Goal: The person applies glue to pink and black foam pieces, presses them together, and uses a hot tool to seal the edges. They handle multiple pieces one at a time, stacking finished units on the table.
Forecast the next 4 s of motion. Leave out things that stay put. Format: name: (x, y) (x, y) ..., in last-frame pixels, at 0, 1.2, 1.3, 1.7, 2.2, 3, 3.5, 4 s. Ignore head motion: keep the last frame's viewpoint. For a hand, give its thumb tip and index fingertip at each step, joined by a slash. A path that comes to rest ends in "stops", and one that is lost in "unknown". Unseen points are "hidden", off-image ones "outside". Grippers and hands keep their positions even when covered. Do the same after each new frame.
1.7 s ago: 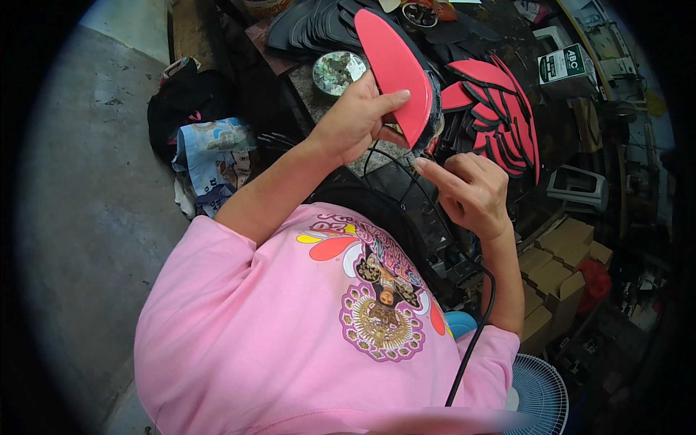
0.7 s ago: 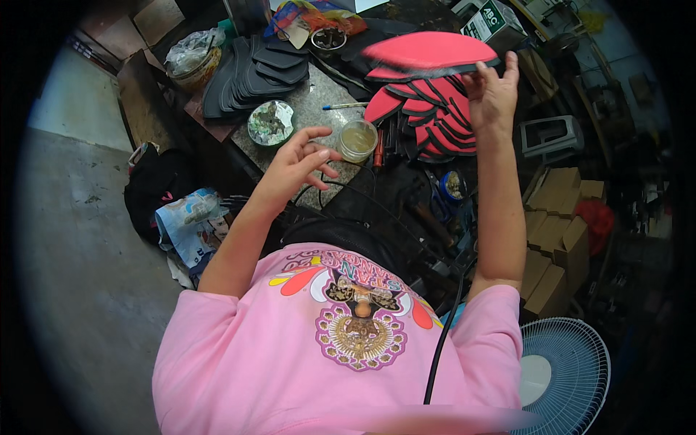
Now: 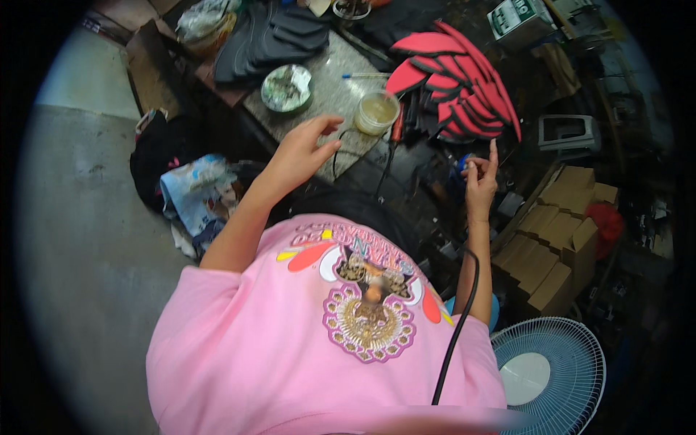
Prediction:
clear plastic glue jar: (376, 112) (372, 109) (371, 105) (375, 101) (377, 109) (380, 108) (383, 105) (358, 51)
blue glue-crusted jar lid: (468, 166) (382, 105) (375, 99) (374, 93) (382, 95) (384, 92) (385, 96) (356, 41)
left hand: (336, 142)/(339, 122) (371, 126)/(367, 67) (373, 120)/(362, 62) (377, 119)/(359, 60) (393, 91)/(364, 65) (387, 88)/(365, 62) (378, 118)/(380, 69) (366, 62)/(336, 19)
right hand: (472, 164)/(494, 141) (382, 121)/(393, 69) (376, 113)/(388, 63) (374, 115)/(386, 60) (391, 110)/(418, 61) (400, 142)/(402, 100) (405, 125)/(397, 110) (473, 190)/(481, 175)

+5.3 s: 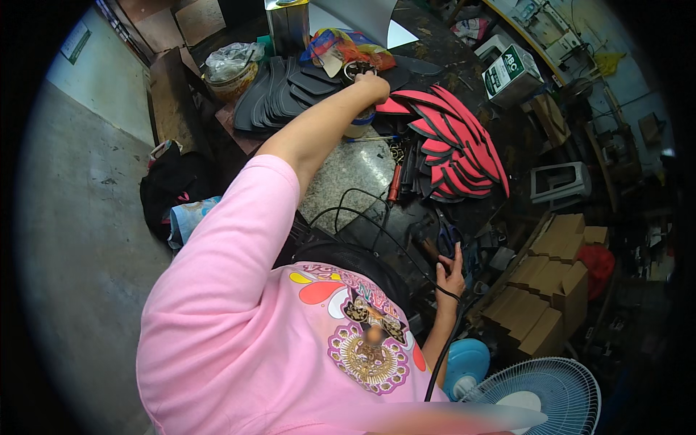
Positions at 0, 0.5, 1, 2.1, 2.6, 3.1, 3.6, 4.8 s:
pink foam piece with black edge: hidden (408, 65) (415, 137) (409, 165) (411, 166) (406, 168) stops
left hand: (375, 96)/(376, 93) (395, 47)/(400, 27) (382, 108)/(387, 100) (364, 161)/(367, 152) (365, 161)/(367, 151) (368, 167)/(369, 152) stops
right hand: (440, 265)/(460, 242) (441, 263)/(462, 241) (441, 261)/(463, 239) (445, 203)/(454, 176) (421, 85)/(421, 67) (406, 82)/(407, 67) (403, 83)/(405, 64) (397, 83)/(404, 71)

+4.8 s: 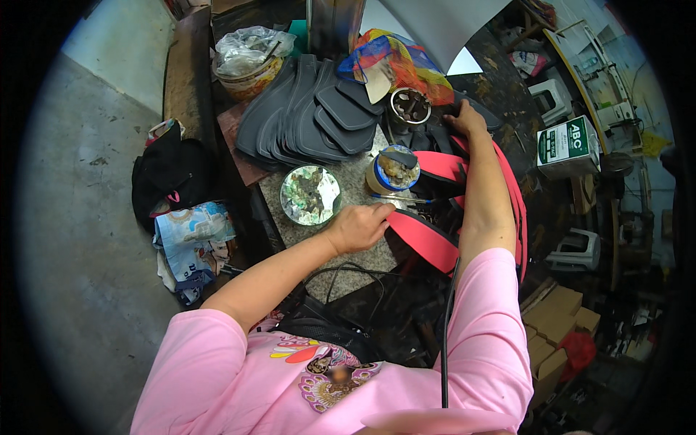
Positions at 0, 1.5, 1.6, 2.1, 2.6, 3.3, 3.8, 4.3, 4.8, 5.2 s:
pink foam piece with black edge: (425, 239) (436, 258) (436, 260) (427, 265) (401, 285) (408, 298) (393, 353) stops
pink foam piece with black edge: hidden (515, 166) (509, 178) (474, 210) (427, 236) (430, 249) hidden hidden hidden hidden
clear plastic glue jar: (390, 176) (390, 176) (390, 176) (390, 176) (390, 176) (400, 168) (411, 198) (404, 234) (395, 206) (410, 232)
blue glue-crusted jar lid: (397, 167) (397, 167) (397, 167) (397, 167) (397, 167) (403, 170) (414, 186) (403, 212) (440, 310) (420, 234)
left hand: (385, 226)/(392, 208) (386, 215)/(390, 200) (386, 214)/(391, 200) (388, 210)/(393, 194) (382, 224)/(390, 193) (403, 181)/(407, 144) (419, 200)/(418, 145) (403, 181)/(408, 172) (445, 302)/(461, 239) (432, 228)/(418, 173)
right hand: (445, 118)/(456, 104) (537, 173)/(542, 150) (532, 192)/(539, 168) (455, 248)/(479, 211) (427, 284)/(459, 257) (443, 293)/(467, 274) (427, 266)/(478, 233) (384, 269)/(452, 221) (382, 289)/(402, 242) (407, 305)/(420, 274)

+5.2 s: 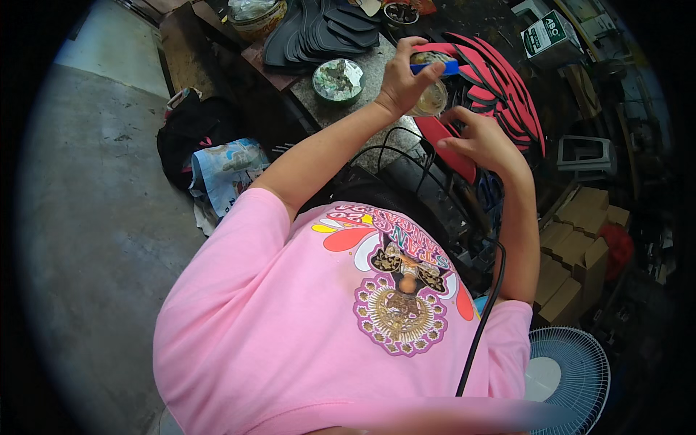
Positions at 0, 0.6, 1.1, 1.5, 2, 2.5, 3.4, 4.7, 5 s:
pink foam piece with black edge: (446, 148) (446, 148) (446, 148) (478, 148) (510, 128) (512, 134) (499, 112) (473, 94) (467, 99)
pink foam piece with black edge: hidden (452, 130) (452, 130) (459, 118) (487, 79) (476, 86) (464, 59) (460, 59) (470, 69)
clear plastic glue jar: (428, 99) (402, 78) (405, 75) (399, 71) stops
blue glue-crusted jar lid: (433, 64) (397, 46) (408, 61) stops
left hand: (442, 67)/(420, 42) (417, 53)/(387, 33) (409, 79)/(407, 37) (440, 121)/(432, 94) (471, 136)/(475, 125) (466, 131)/(472, 125) (450, 98)/(459, 95) (452, 100)/(460, 94) (451, 110)/(456, 98)
right hand: (444, 143)/(447, 118) (503, 173)/(513, 148) (478, 175)/(504, 146) (481, 161)/(504, 133) (486, 160)/(515, 127) (492, 165)/(494, 132) (482, 179)/(483, 137) (480, 164)/(469, 132) (478, 156)/(466, 124)

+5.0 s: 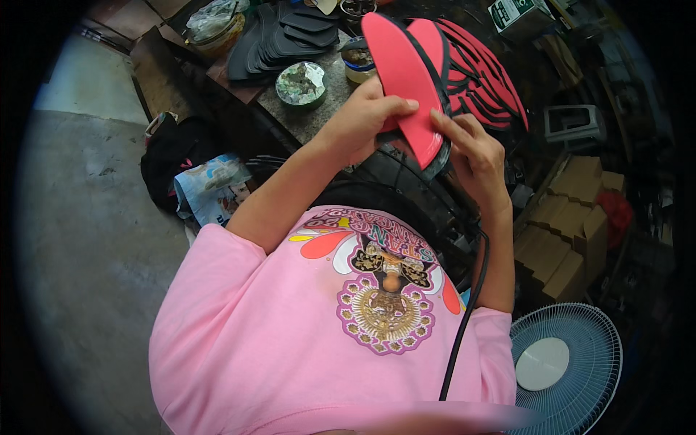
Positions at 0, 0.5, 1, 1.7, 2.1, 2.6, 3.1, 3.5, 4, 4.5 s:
pink foam piece with black edge: (407, 87) (427, 106) (466, 68) (433, 55) stops
pink foam piece with black edge: (430, 52) (392, 107) (355, 67) (301, 69) (289, 71) (299, 76) (296, 73) (325, 54) (341, 60) (338, 56)
blue glue-crusted jar lid: (358, 52) (358, 52) (353, 51) (347, 49) (380, 96) (373, 100) stops
left hand: (413, 98)/(419, 85) (419, 130)/(413, 104) (355, 78)/(356, 70) (315, 88)/(307, 65) (300, 83)/(298, 67) (294, 93)/(297, 70) (304, 89)/(300, 66) (334, 69)/(331, 50) (342, 71)/(346, 53) (343, 61)/(345, 50)
right hand: (452, 141)/(431, 111) (437, 112)/(460, 74) (482, 69)/(511, 54) (356, 64)/(344, 22) (390, 112)/(390, 76) (379, 88)/(364, 59) (372, 63)/(377, 45) (389, 79)/(362, 50) (394, 104)/(362, 70) (408, 116)/(370, 109)

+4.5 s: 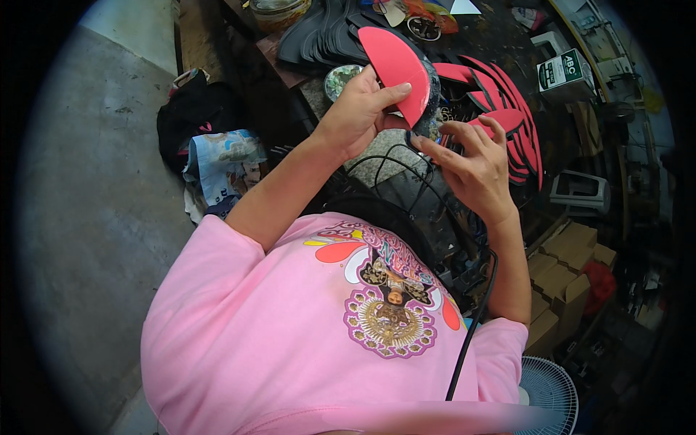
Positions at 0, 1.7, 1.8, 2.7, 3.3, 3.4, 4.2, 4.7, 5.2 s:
pink foam piece with black edge: (400, 74) (488, 133) stops
clear plastic glue jar: (412, 84) (412, 84) (412, 84) (412, 84) (409, 68) (406, 66) (395, 70) (395, 70) (406, 73)
blue glue-crusted jar lid: (429, 129) (429, 129) (429, 129) (429, 129) (429, 129) (429, 129) (429, 129) (443, 94) (424, 67)
pen with blue cap: hidden (442, 93) (442, 93) (442, 93) (442, 93) (442, 93) (421, 77) (425, 81) (429, 86)
left hand: (408, 82)/(410, 71) (394, 119)/(390, 74) (399, 114)/(394, 68) (417, 145)/(435, 121) (407, 85)/(417, 53) (405, 79)/(414, 49) (434, 108)/(439, 99) (424, 104)/(439, 75) (404, 83)/(416, 52)
right hand: (447, 152)/(419, 136) (503, 137)/(535, 129) (499, 138)/(532, 125) (482, 230)/(510, 217) (492, 198)/(520, 180) (487, 203)/(515, 185) (471, 244)/(500, 231) stops

